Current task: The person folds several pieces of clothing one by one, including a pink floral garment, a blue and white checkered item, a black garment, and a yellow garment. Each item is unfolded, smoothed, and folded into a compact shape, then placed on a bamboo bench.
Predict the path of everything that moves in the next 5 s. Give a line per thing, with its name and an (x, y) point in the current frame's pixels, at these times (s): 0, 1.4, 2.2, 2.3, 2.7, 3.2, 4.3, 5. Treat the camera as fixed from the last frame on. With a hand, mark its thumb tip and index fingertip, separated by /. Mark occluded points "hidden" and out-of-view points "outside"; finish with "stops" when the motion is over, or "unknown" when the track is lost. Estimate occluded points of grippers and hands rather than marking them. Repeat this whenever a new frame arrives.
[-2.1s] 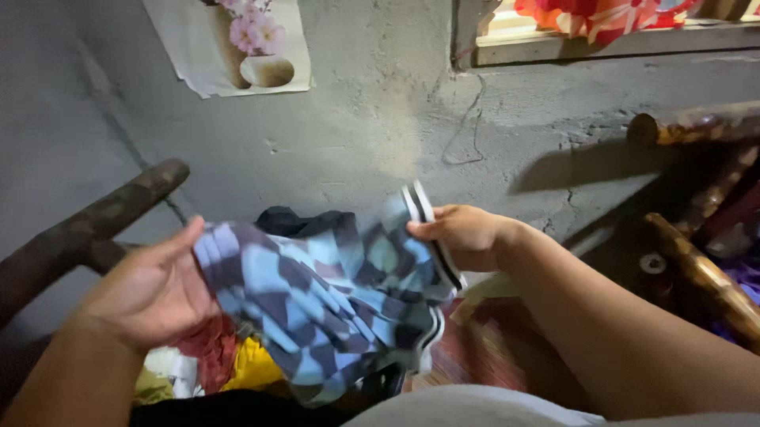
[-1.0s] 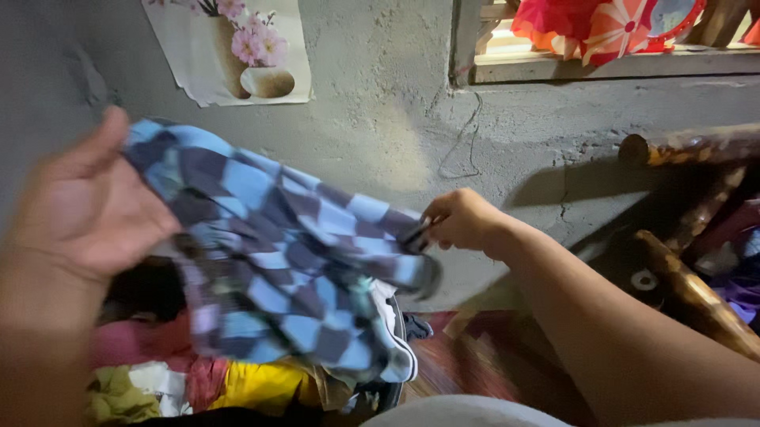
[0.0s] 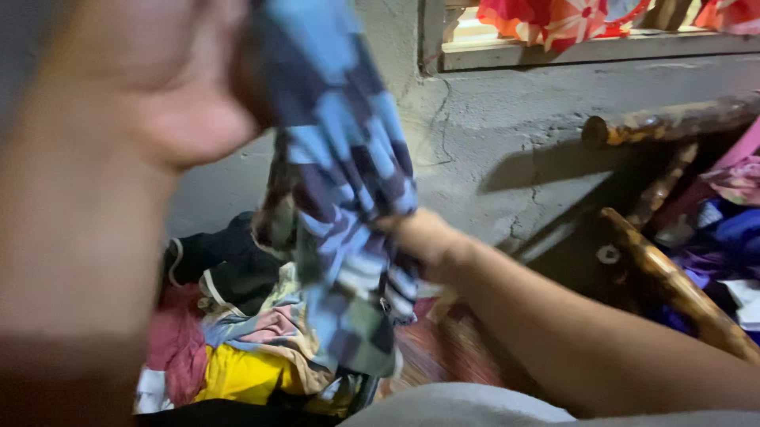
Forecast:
blue checkered shorts: (338, 184) (710, 215) outside outside outside stops
left hand: outside (640, 192)/(622, 200) outside outside outside outside (759, 201)/(759, 212) (724, 207)/(723, 217)
right hand: (365, 223)/(355, 224) (647, 189)/(611, 198) outside outside outside (738, 221)/(753, 228) (739, 205)/(719, 210) (703, 208)/(685, 215)

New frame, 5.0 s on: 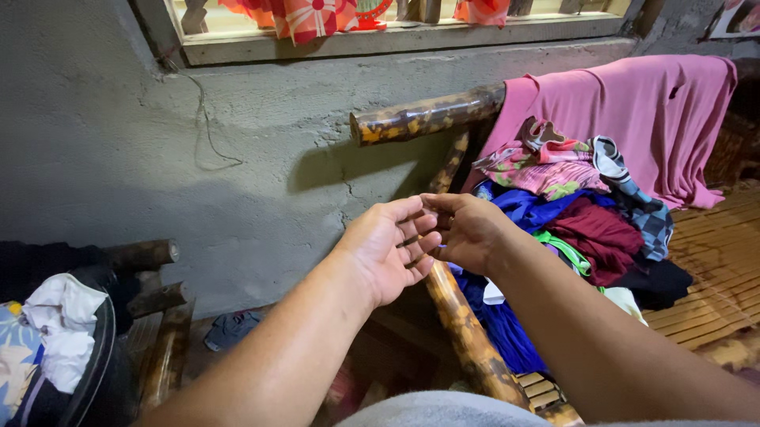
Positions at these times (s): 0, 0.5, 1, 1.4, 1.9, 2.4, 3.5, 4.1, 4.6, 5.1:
left hand: (417, 200)/(423, 209) (430, 200)/(436, 208) (399, 198)/(405, 209) (218, 219)/(232, 224) outside outside outside outside outside outside
right hand: (432, 197)/(418, 205) (442, 197)/(432, 206) (413, 193)/(404, 200) (264, 205)/(253, 213) outside outside outside outside (0, 222)/outside (43, 298)/(49, 303)

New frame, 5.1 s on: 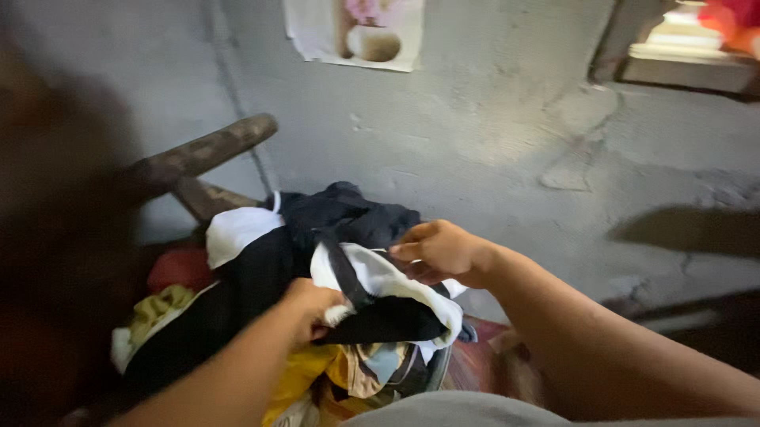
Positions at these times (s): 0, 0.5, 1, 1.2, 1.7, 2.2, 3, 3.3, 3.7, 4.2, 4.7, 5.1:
black pants with white panels: (303, 291) (340, 294) (330, 260) (372, 272) (452, 256) (450, 289) (441, 219) (399, 185) (443, 292) (434, 270) (411, 274) (453, 280)
left hand: (346, 290)/(335, 291) (351, 245)/(345, 268) (317, 147)/(346, 141) (363, 192)/(390, 178) (422, 157)/(453, 135) (389, 218)/(388, 187) (348, 114)/(345, 81) (317, 78)/(320, 47) (397, 230)/(389, 179) (390, 186)/(400, 184) (388, 185)/(383, 189) (433, 218)/(429, 227)
right hand: (409, 260)/(403, 263) (390, 270)/(386, 265) (395, 227)/(386, 223) (410, 214)/(399, 237) (439, 224)/(418, 200) (435, 229)/(450, 213) (454, 179)/(434, 140) (453, 124)/(445, 101) (430, 229)/(423, 211) (450, 182)/(438, 194) (457, 175)/(438, 193) (454, 172)/(444, 186)

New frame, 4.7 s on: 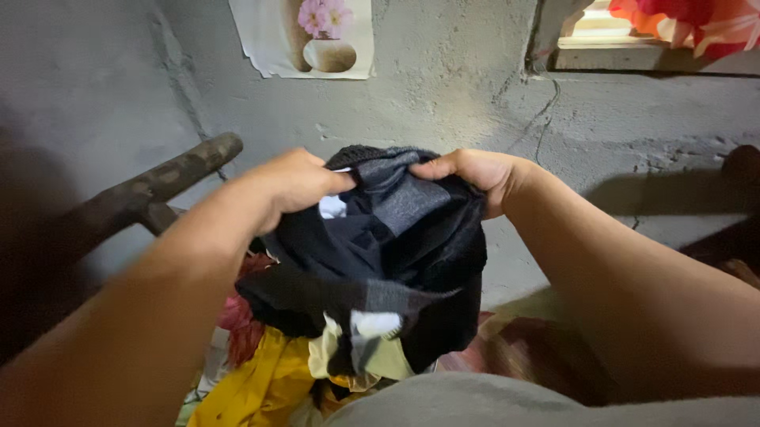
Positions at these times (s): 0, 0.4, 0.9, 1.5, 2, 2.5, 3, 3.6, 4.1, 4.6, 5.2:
black pants with white panels: (374, 255) (411, 257) (377, 253) (393, 257) (379, 255) (366, 258) (390, 241) (364, 224) (352, 213) (365, 266) (368, 259)
left hand: (352, 187)/(348, 191) (398, 212)/(397, 221) (331, 157)/(363, 177) (368, 163)/(346, 180) (341, 160)/(356, 169) (340, 127)/(371, 164) (360, 209)/(357, 207) (333, 165)/(347, 156) (235, 97)/(243, 92) (349, 121)/(351, 128) (343, 190)/(343, 172)
right hand: (415, 169)/(401, 189) (412, 168)/(406, 182) (377, 186)/(372, 190) (407, 136)/(385, 158) (401, 166)/(424, 169) (394, 134)/(373, 167) (420, 87)/(391, 106) (399, 199)/(375, 168) (480, 188)/(469, 177) (354, 189)/(359, 175) (391, 181)/(371, 153)

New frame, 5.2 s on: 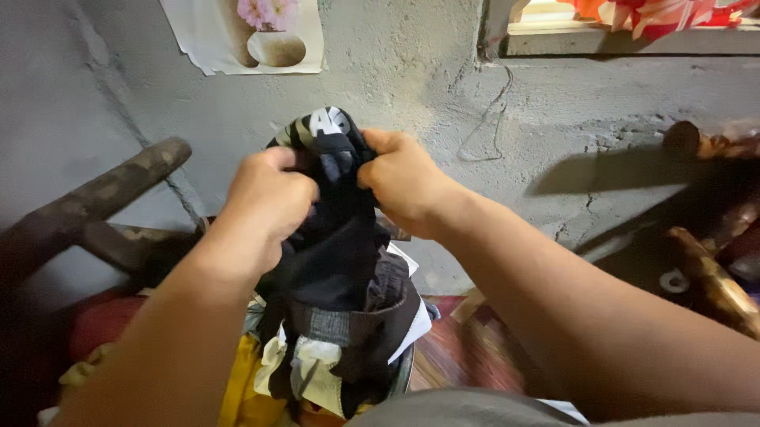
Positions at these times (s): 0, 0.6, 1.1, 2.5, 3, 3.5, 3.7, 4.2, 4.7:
black pants with white panels: (335, 261) (335, 259) (335, 246) (340, 255) (344, 278) (360, 226) (353, 215) (258, 126) (328, 234)
left hand: (302, 189)/(300, 170) (313, 186)/(313, 180) (275, 159)/(275, 163) (282, 174)/(288, 157) (334, 154)/(329, 157) (376, 258)/(303, 179) (324, 259)/(298, 201) (126, 162)/(110, 120) (341, 155)/(334, 159)
right hand: (352, 177)/(329, 148) (352, 145)/(346, 146) (396, 213)/(396, 212) (379, 132)/(373, 142) (364, 220)/(362, 209) (360, 148)/(352, 158) (371, 101)/(364, 123) (480, 3)/(485, 25) (363, 105)/(368, 132)

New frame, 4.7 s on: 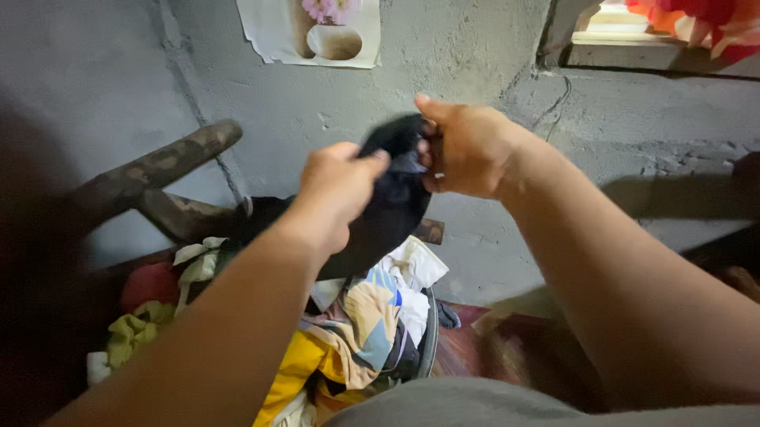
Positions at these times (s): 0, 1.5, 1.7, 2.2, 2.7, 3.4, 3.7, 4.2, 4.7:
black pants with white panels: (368, 225) (390, 229) (378, 242) (378, 234) (347, 219) (373, 235) (387, 236) (389, 233) (306, 240)
left hand: (390, 152)/(382, 155) (379, 168)/(369, 162) (382, 167)/(373, 162) (383, 174)/(374, 143) (308, 255)/(307, 233) (406, 148)/(396, 148) (405, 183)/(390, 166) (397, 149)/(386, 146) (429, 167)/(419, 158)
right hand: (417, 105)/(418, 132) (414, 162)/(424, 155) (393, 181)/(391, 173) (410, 193)/(410, 188) (416, 151)/(434, 161) (439, 120)/(419, 138) (442, 131)/(418, 151) (419, 150)/(420, 144) (407, 212)/(405, 198)

